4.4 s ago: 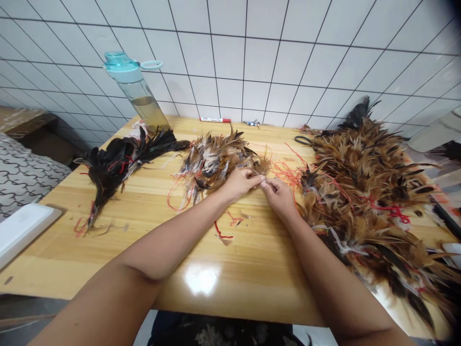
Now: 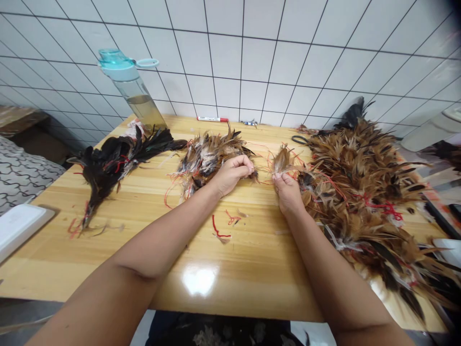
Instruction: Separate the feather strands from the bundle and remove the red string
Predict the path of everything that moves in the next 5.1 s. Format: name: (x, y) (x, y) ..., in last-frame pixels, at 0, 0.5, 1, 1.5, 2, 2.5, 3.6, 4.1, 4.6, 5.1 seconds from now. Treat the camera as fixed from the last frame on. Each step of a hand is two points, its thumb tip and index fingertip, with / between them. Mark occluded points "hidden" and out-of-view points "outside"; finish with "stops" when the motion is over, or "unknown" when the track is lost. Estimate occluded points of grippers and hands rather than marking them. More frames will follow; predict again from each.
small bunch of brown feathers: hidden hidden (279, 162) (267, 167) (266, 168) (265, 168) (269, 166) (265, 169) (264, 176) (261, 168)
left hand: (253, 172)/(249, 171) (247, 167)/(250, 163) (246, 183)/(250, 185) (254, 179)/(254, 182) (253, 180)/(253, 184) (254, 177)/(253, 180) (258, 173)/(260, 170) (263, 179)/(264, 185) (264, 183)/(266, 183) (262, 178)/(259, 181)

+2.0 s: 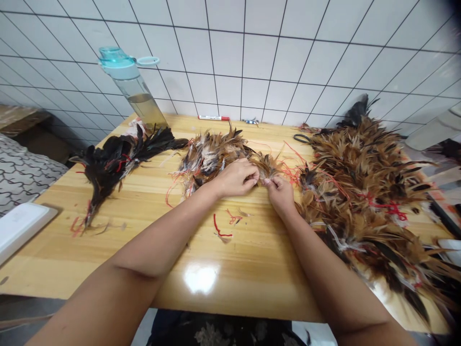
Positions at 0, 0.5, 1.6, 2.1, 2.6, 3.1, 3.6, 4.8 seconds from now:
small bunch of brown feathers: (267, 167) (267, 167) (271, 165) (267, 168) (266, 175) (263, 167) (267, 169) (257, 164)
left hand: (255, 179)/(255, 183) (255, 176)/(254, 179) (260, 172)/(261, 169) (264, 178)/(265, 184) (266, 182)/(268, 182) (264, 177)/(260, 180) (269, 180)/(265, 180) (267, 175)/(261, 180)
right hand: (265, 180)/(268, 189) (264, 180)/(266, 188) (264, 180)/(267, 187) (263, 182)/(263, 189) (266, 187)/(262, 189) (261, 181)/(259, 186) (262, 182)/(263, 190) (261, 182)/(261, 190)

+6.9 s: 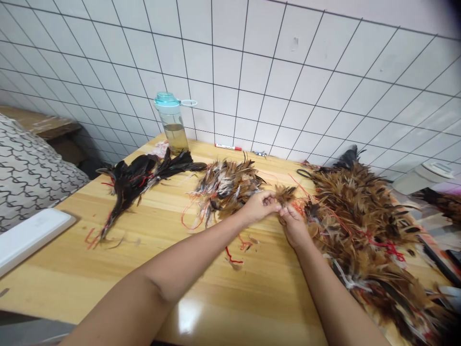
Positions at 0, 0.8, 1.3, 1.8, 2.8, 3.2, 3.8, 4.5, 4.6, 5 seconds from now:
small bunch of brown feathers: (285, 196) hidden hidden (278, 195) (248, 201) (260, 202) (235, 225) (242, 208) (241, 208) (238, 218)
short white string: hidden hidden hidden (181, 168) (237, 210) (248, 212) (249, 214) (251, 218) (252, 217) (239, 221)
left hand: (283, 209)/(280, 201) (205, 169)/(210, 166) (183, 179)/(183, 180) (177, 167)/(177, 169) (230, 201)/(227, 204) (233, 210)/(232, 214) (236, 218)/(236, 224) (244, 226)/(244, 233) (244, 228)/(245, 235) (237, 217)/(238, 223)

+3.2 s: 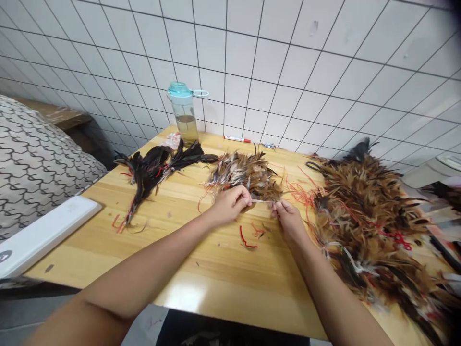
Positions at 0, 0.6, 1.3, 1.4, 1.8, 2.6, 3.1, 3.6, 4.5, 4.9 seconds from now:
small bunch of brown feathers: (273, 193) (249, 214) (257, 199) (255, 199) (253, 208) (268, 191) (268, 189) (259, 192) (258, 197) (256, 199)
short white string: (262, 202) (263, 205) (265, 208) (266, 207) (253, 210) (263, 204) (262, 205) (260, 208) (257, 211) (256, 214)
left hand: (249, 200)/(248, 203) (253, 208)/(252, 213) (260, 215)/(259, 221) (259, 217)/(260, 224) (252, 206)/(253, 212) (256, 205)/(257, 209) (257, 208)/(259, 213) (258, 208)/(258, 211) (253, 210)/(259, 208) (254, 213)/(260, 213)
right hand: (274, 200)/(274, 210) (255, 222)/(254, 225) (267, 203)/(267, 213) (267, 205)/(265, 213) (257, 218)/(252, 222) (263, 207)/(267, 212) (262, 207)/(266, 211) (257, 209)/(259, 209) (257, 216)/(256, 219) (259, 219)/(256, 221)

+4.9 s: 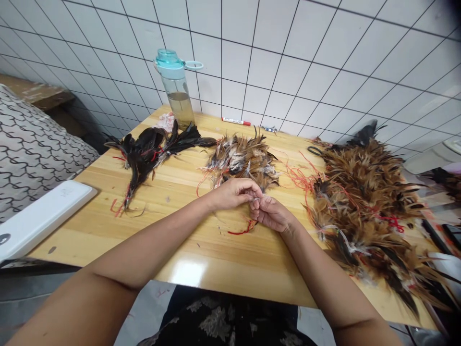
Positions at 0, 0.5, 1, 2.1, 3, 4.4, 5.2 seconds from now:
left hand: (254, 198)/(260, 198) (251, 199)/(257, 201) (252, 204)/(256, 203) (249, 201)/(251, 199) (252, 204)/(250, 205) (252, 202)/(256, 202) (252, 200)/(256, 198)
right hand: (259, 203)/(256, 206) (259, 207)/(252, 210) (254, 212)/(249, 208) (245, 212)/(244, 207) (253, 200)/(250, 200) (258, 198)/(253, 198) (257, 198)/(251, 199)

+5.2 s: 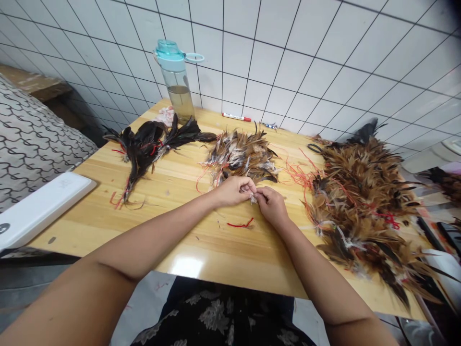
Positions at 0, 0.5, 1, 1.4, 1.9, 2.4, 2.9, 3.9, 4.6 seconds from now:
left hand: (251, 195)/(255, 193) (253, 191)/(257, 193) (253, 191)/(253, 193) (252, 192)/(252, 193) (253, 193)/(253, 195) (252, 192)/(253, 194) (251, 191)/(253, 192) (251, 187)/(252, 187) (254, 187)/(251, 184)

